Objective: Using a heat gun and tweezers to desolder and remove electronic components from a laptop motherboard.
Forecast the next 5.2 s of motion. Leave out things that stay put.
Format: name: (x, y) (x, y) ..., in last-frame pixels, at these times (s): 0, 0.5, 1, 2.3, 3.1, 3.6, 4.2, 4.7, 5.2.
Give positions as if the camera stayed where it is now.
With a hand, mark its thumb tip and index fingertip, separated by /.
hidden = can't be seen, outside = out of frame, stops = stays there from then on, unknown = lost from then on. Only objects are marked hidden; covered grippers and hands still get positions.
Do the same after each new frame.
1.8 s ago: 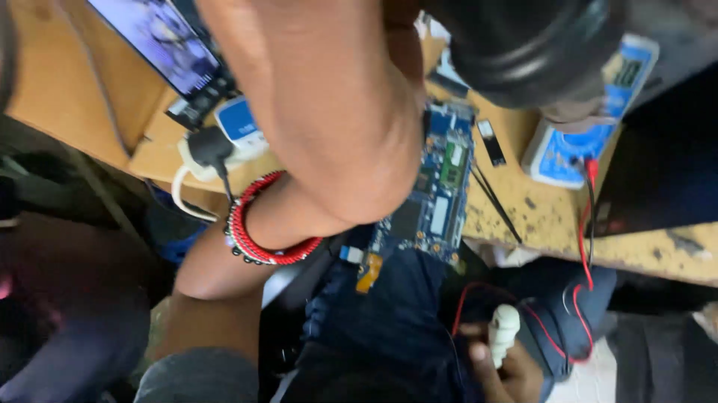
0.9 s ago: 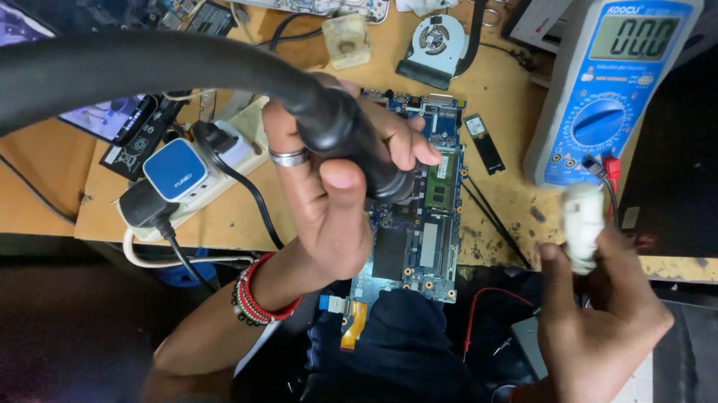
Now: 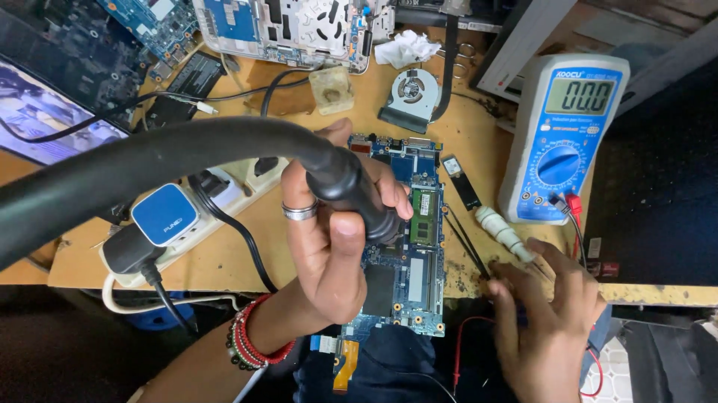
black heat gun: (355, 196) (355, 194) (379, 182) (357, 175) (362, 178) (364, 181) (359, 185) (363, 189) (365, 192)
black tweezers: (467, 243) (489, 253) (545, 267) (456, 243) (456, 255) (447, 248) (443, 247) (432, 255) (430, 254)
left hand: (348, 217)/(342, 134) (348, 218)/(339, 137) (373, 213)/(360, 117) (360, 200)/(362, 144) (365, 206)/(379, 166) (363, 207)/(383, 177) (362, 209)/(381, 183) (366, 215)/(396, 199) (368, 215)/(403, 207)
right hand: (493, 281)/(499, 265) (508, 285)/(512, 284) (587, 313)/(586, 312) (478, 277)/(477, 267) (466, 283)/(471, 279) (460, 277)/(454, 277) (455, 277)/(451, 276) (447, 277)/(441, 276) (449, 277)/(441, 278)

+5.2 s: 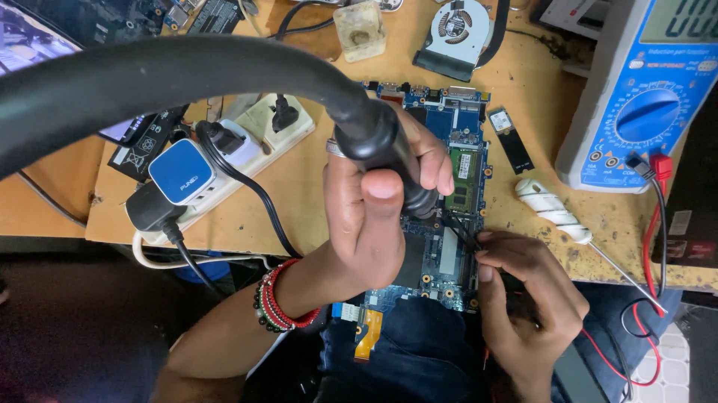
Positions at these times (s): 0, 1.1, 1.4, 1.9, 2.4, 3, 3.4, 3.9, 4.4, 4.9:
black heat gun: (384, 151) (384, 139) (382, 138) (384, 140) (376, 138) (360, 138) (355, 134) (363, 136) (368, 140) (365, 134)
black tweezers: (468, 237) (460, 235) (459, 235) (459, 234) (482, 227) (487, 210) (524, 201) (530, 221) (528, 262) (464, 230)
blue laptop motherboard: (434, 208) (434, 208) (434, 208) (434, 208) (434, 208) (420, 202) (403, 201) stops
left hand: (383, 181)/(435, 172) (386, 175)/(424, 163) (384, 173)/(426, 164) (384, 173)/(423, 165) (378, 175)/(419, 161) (361, 172)/(409, 162) (353, 170)/(407, 156) (364, 172)/(413, 159) (370, 177)/(400, 150) (366, 172)/(401, 156)
right hand: (487, 258)/(478, 259) (472, 253)/(464, 253) (471, 251)/(463, 252) (472, 249)/(463, 252) (489, 258)/(477, 241) (452, 247)/(462, 221) (495, 237)/(500, 208) (449, 278)/(524, 206) (519, 274)/(516, 238) (482, 278)/(462, 246)

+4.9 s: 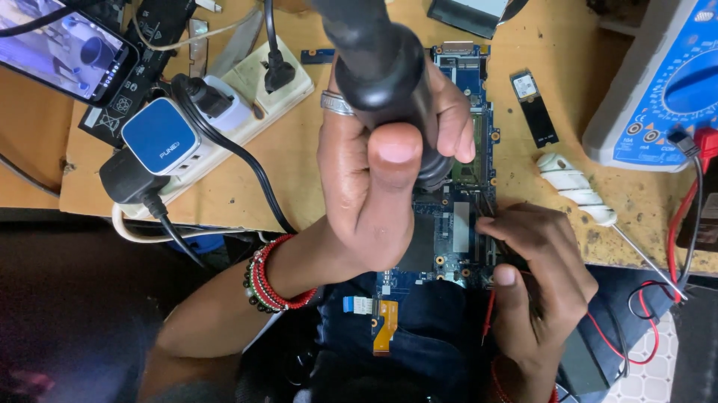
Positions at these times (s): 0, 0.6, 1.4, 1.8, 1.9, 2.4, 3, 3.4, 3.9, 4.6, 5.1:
black tweezers: (487, 213) (475, 214) (469, 209) stops
left hand: (399, 144)/(432, 124) (392, 135)/(426, 99) (404, 132)/(421, 101) (411, 130)/(428, 100) (411, 131)/(428, 104) (407, 130)/(429, 113) (408, 132)/(429, 114) (411, 132)/(429, 109) (409, 135)/(426, 101) (410, 131)/(425, 98) (407, 131)/(427, 104)
right hand: (509, 269)/(482, 230) (495, 260)/(472, 230) (494, 244)/(466, 224) (493, 243)/(464, 227) (491, 243)/(463, 228) (492, 238)/(463, 228) (493, 236)/(464, 227) (494, 235)/(467, 227) (493, 237)/(463, 228) (489, 234)/(465, 242) (488, 233)/(463, 239)

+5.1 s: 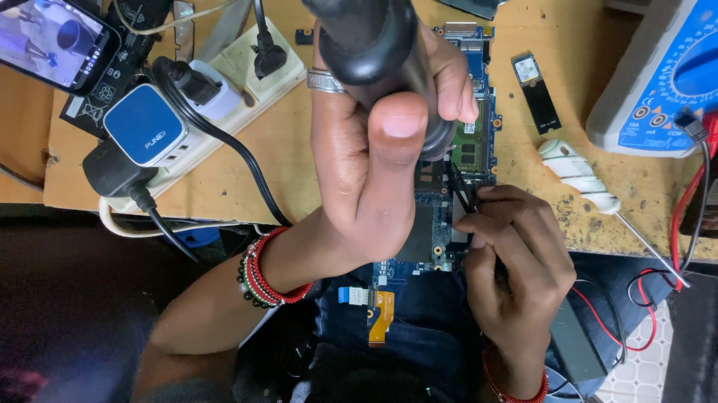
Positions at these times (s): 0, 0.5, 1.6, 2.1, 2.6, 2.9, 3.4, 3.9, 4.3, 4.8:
black heat gun: (381, 67) (381, 65) (379, 66) (381, 66) (384, 70) (396, 72) stops
left hand: (402, 115)/(424, 87) (405, 110)/(423, 65) (403, 107)/(421, 54) (404, 109)/(417, 49) (409, 114)/(413, 44) (415, 117)/(429, 41) (417, 117)/(429, 39) stops
right hand: (487, 225)/(462, 231) (487, 224)/(459, 230) (472, 231)/(449, 228) (471, 226)/(448, 224) (485, 228)/(465, 232) (495, 231)/(469, 234) (491, 233)/(463, 235) (492, 232)/(461, 232) (487, 230)/(460, 233) (482, 226)/(459, 227)

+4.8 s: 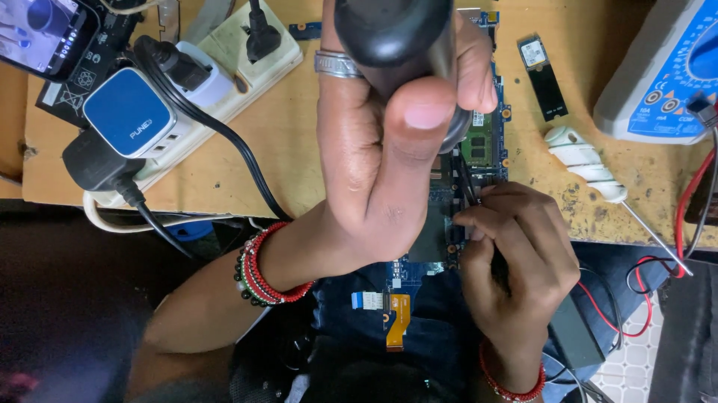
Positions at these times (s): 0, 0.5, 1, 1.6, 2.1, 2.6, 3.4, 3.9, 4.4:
black heat gun: (402, 49) (401, 49) (400, 48) (402, 52) (410, 54) (406, 54) (404, 52) (399, 49) (386, 59)
black tweezers: (469, 191) (470, 190) (469, 191) (473, 191) (470, 191) (472, 191) (471, 188) (474, 187) (553, 216)
left hand: (428, 101)/(434, 16) (424, 99)/(430, 18) (422, 98)/(427, 20) (430, 103)/(437, 23) (427, 85)/(432, 2) (433, 102)/(440, 24) (430, 102)/(440, 26) (428, 95)/(436, 19) (412, 117)/(437, 78)
right hand: (485, 220)/(460, 221) (489, 215)/(460, 216) (487, 220)/(460, 217) (488, 219)/(461, 219) (487, 219)/(460, 221) (489, 220)/(461, 219) (489, 215)/(461, 215) (494, 216)/(464, 213) (555, 226)/(548, 205)

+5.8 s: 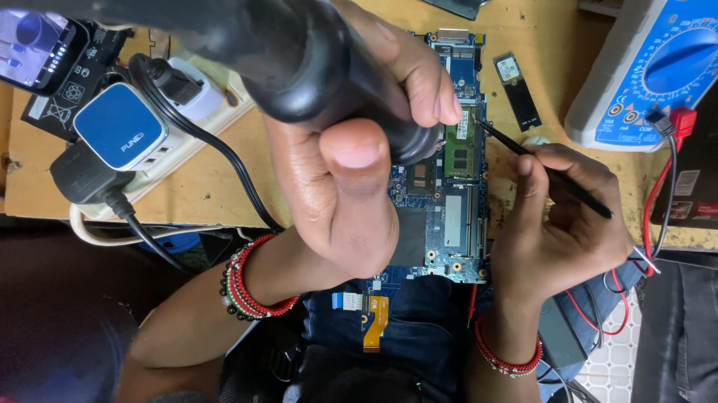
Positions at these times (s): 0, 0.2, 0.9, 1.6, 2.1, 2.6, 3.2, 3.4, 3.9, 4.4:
black heat gun: (334, 85) (334, 85) (350, 76) (359, 72) (359, 73) (360, 71) (352, 70) stops
black tweezers: (543, 167) (569, 172) (567, 145) (535, 135) (533, 136) (528, 136) stops
left hand: (355, 139)/(393, 62) (353, 139)/(397, 71) (373, 125)/(412, 101) (381, 112)/(414, 89) (381, 113)/(413, 82) (380, 112)/(408, 81) (374, 111)/(402, 72) (375, 114)/(402, 69) (367, 113)/(400, 63) (372, 113)/(398, 58)
right hand: (537, 151)/(546, 157) (561, 152)/(566, 162) (555, 138)/(585, 141) (531, 131)/(544, 132) (528, 132)/(539, 134) (523, 130)/(535, 136) stops

